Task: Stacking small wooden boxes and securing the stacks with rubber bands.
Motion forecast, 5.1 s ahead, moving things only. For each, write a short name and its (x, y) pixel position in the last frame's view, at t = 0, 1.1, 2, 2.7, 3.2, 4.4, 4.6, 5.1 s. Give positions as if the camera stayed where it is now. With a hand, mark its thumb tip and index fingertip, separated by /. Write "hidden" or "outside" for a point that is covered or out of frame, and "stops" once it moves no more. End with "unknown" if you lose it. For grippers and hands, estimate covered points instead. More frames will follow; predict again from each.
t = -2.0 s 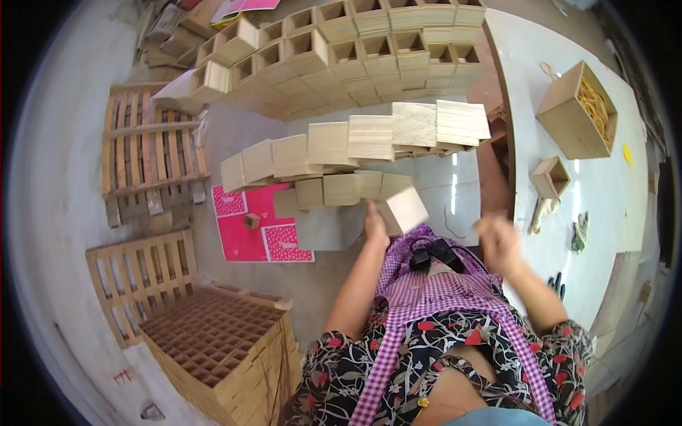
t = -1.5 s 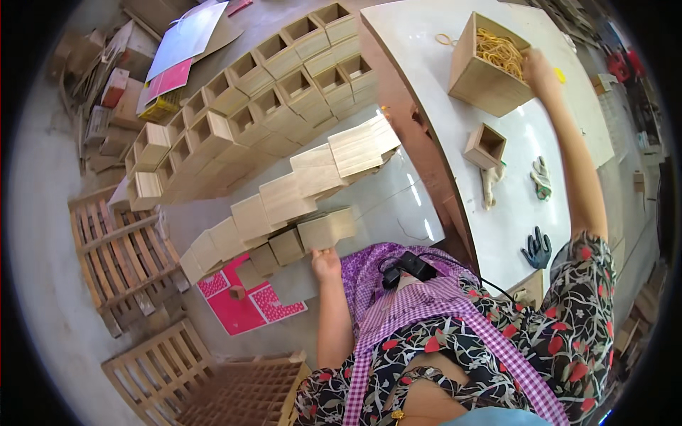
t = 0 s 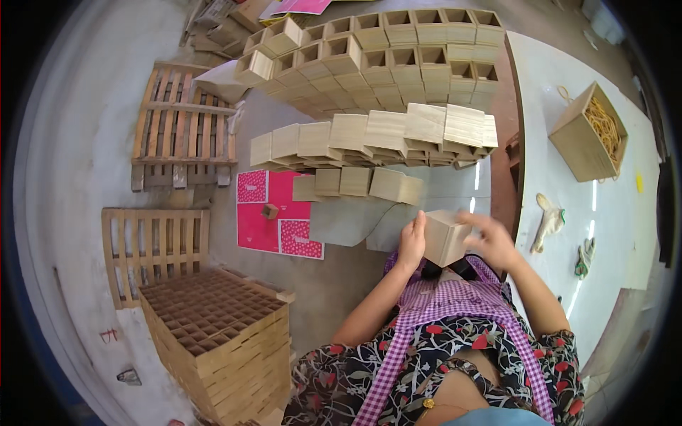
small wooden box: (445, 237) (308, 202) (315, 197) (299, 189) stops
small wooden box: (255, 66) (255, 66) (265, 63) (334, 72) (537, 266) (436, 332) (435, 333) (410, 343)
small wooden box: (282, 36) (282, 36) (264, 34) (333, 23) (520, 212) hidden hidden (563, 189)
left hand: (419, 212)/(430, 224) (287, 210)/(296, 205) (306, 212)/(315, 207) (286, 217)/(258, 215) (535, 296)/(531, 262) (413, 305)/(420, 301) (409, 318)/(398, 299) (403, 326)/(405, 318)
right hand: (468, 243)/(467, 218) (621, 130)/(621, 124) (266, 42)/(270, 33) (357, 42)/(353, 24) (544, 237)/(548, 229) (423, 295)/(431, 302) (419, 283)/(429, 285) (449, 229)/(447, 235)

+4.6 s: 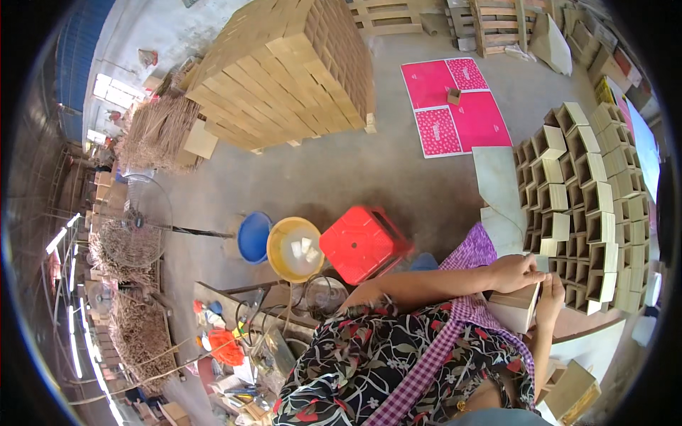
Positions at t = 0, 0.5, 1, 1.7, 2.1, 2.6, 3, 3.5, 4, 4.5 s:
small wooden box: (515, 306) (508, 287) (518, 283) (555, 193) (557, 169) (568, 172) stops
small wooden box: hidden (551, 373) (551, 373) (551, 373) (551, 373) (551, 373) (579, 323) (559, 335) (558, 332) (570, 310)
yellow rubber band: hidden hidden hidden hidden hidden hidden hidden hidden (573, 334) (578, 354)
left hand: (541, 278)/(536, 260) (528, 275)/(515, 271) (530, 267)/(515, 267) (536, 173)/(534, 178) (538, 155)/(537, 154) (538, 166)/(531, 167) (594, 304)/(599, 297) (577, 335)/(579, 332) (580, 326)/(574, 331) (589, 281)/(579, 293)
right hand: (550, 274)/(543, 283) (562, 284)/(557, 284) (520, 298)/(526, 297) (598, 402)/(599, 402) (562, 387)/(571, 383) (551, 379)/(553, 380) (585, 335)/(581, 330) (584, 347)/(578, 347) (573, 341)/(572, 341) (575, 352)/(575, 348)

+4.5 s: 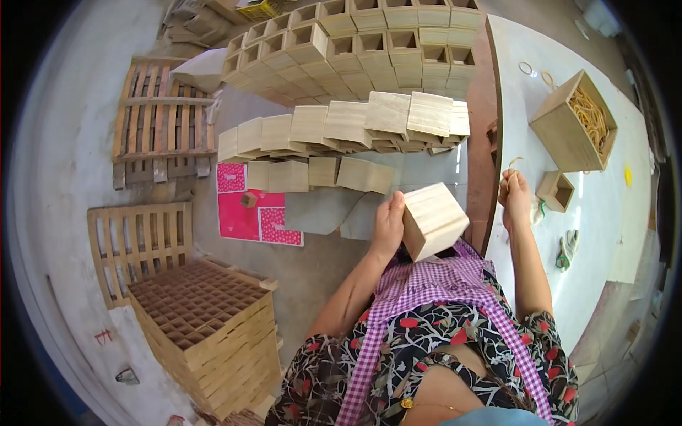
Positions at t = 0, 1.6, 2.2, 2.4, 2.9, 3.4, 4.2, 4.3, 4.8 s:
small wooden box: (434, 220) (433, 224) (318, 176) (315, 178) stops
small wooden box: (555, 191) (555, 191) (555, 191) (555, 188) (549, 188) (444, 254) (442, 226) (425, 216) (412, 209)
yellow rubber band: (515, 166) (451, 215) hidden hidden hidden hidden hidden hidden hidden
yellow rubber band: hidden hidden hidden hidden hidden hidden (484, 182) (492, 169) (425, 217)
left hand: (399, 192)/(418, 196) (415, 190)/(417, 207) (305, 187)/(302, 185) (302, 189)/(305, 184) (379, 203)/(380, 197) (461, 223)/(459, 217) (429, 212)/(427, 216) (398, 192)/(405, 206) (394, 177)/(396, 195)
right hand: (510, 171)/(504, 173) (451, 216)/(454, 215) (610, 145)/(613, 135) (566, 185)/(574, 172) (560, 191)/(562, 186) (463, 228)/(464, 222) (487, 167)/(483, 168) (497, 159)/(495, 154) (420, 234)/(424, 222)

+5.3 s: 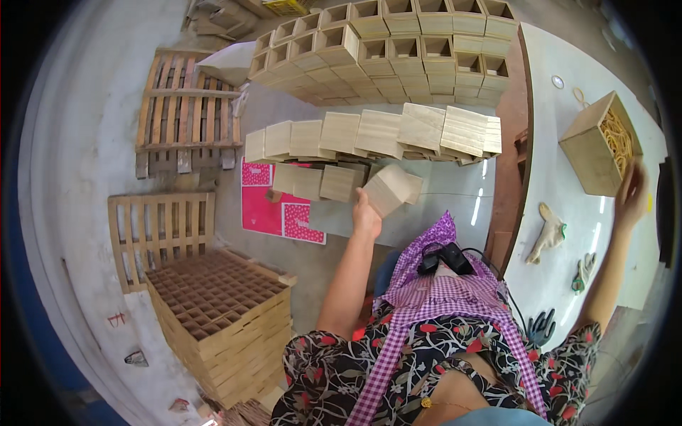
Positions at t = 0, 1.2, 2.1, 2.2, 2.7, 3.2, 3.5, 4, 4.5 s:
small wooden box: (405, 53) (436, 42) (489, 250) (478, 249) (467, 274) (464, 277) (436, 258) (427, 245) (454, 211)
small wooden box: (438, 52) (472, 50) (580, 200) (575, 200) (570, 206) stops
yellow rubber band: hidden hidden (495, 224) (483, 222) (472, 241) (472, 210) (512, 172) (445, 240) (635, 194)
left hand: (359, 188)/(373, 187) (383, 233)/(391, 233) (471, 208)/(469, 226) (455, 203)/(458, 223) (465, 225)/(470, 240) (463, 234)/(473, 235) (439, 233)/(429, 241) (424, 206)/(426, 222) (437, 199)/(444, 202)
right hand: (631, 169)/(635, 162) (461, 52)/(459, 44) (569, 214)/(578, 194) (565, 214)/(570, 195) (477, 245)/(477, 238) (482, 197)/(478, 205) (510, 171)/(506, 173) (449, 229)/(452, 228) (635, 194)/(636, 185)

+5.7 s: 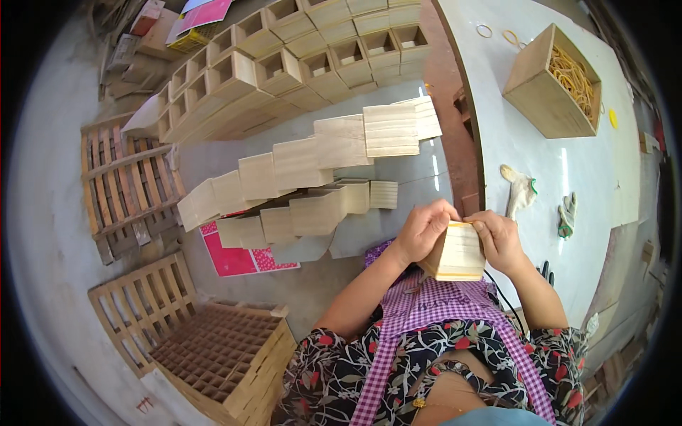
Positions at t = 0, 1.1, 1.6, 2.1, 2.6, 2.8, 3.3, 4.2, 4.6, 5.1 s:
small wooden box: (455, 251) (425, 237) (392, 205) (383, 199) (388, 202) (395, 205) (386, 199) stops
small wooden box: outside outside outside outside outside outside outside outside outside (424, 29)
small wooden box: outside outside outside outside outside outside outside outside outside (481, 32)
yellow rubber band: (458, 225) (444, 235) (561, 191) hidden hidden hidden hidden hidden hidden hidden
left hand: (452, 215)/(460, 220) (406, 208)/(411, 221) (360, 212)/(379, 204) (356, 216)/(370, 202) (378, 209)/(382, 203) (377, 211)/(384, 202) (390, 225)/(399, 231) (382, 237)/(394, 238) (379, 242)/(390, 240) (406, 252)/(412, 238)
right hand: (474, 227)/(471, 221) (436, 256)/(440, 239) (551, 203)/(558, 195) (603, 107)/(599, 88) (423, 230)/(428, 227) (422, 229)/(426, 228) (422, 231)/(425, 233) (482, 82)/(483, 73) outside (477, 56)/(473, 38)

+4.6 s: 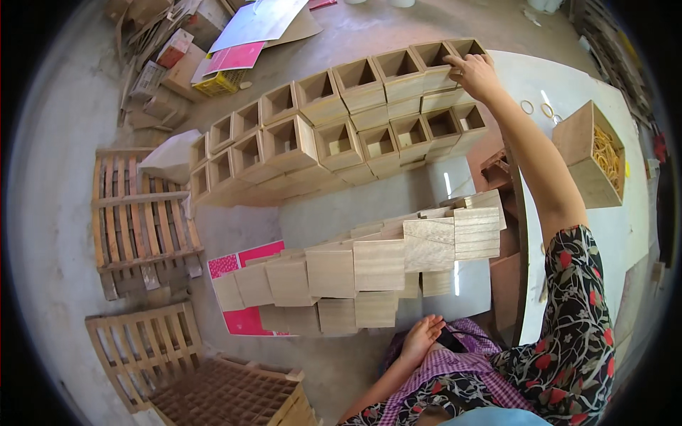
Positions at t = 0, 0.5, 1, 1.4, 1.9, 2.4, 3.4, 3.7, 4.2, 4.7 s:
small wooden box: (433, 64) (505, 130) (524, 329) (483, 342) (478, 358) (478, 353) (433, 293) (410, 286) (404, 280) (446, 306)
small wooden box: (468, 54) (544, 129) (549, 281) (558, 231) (560, 233) (560, 233) (560, 233) (560, 233) (558, 231) (524, 343)
yellow rubber band: hidden hidden hidden (488, 321) (485, 327) (503, 279) (564, 300) hidden hidden hidden
left hand: (424, 319)/(434, 316) (467, 334)/(470, 320) (532, 352)/(520, 328) (464, 315)/(463, 323) (477, 325)/(476, 321) (461, 333)/(460, 334) (398, 291)/(413, 289) (397, 294)/(404, 283) (396, 293)/(403, 284) (524, 326)/(523, 299)
right hand: (456, 74)/(446, 54) (541, 155)/(541, 139) (545, 315)/(550, 292) (553, 243)/(561, 221) (488, 325)/(490, 324) (500, 267)/(501, 267) (564, 300)/(565, 300) (618, 136)/(618, 135) (554, 247)/(558, 239) (535, 327)/(529, 325)

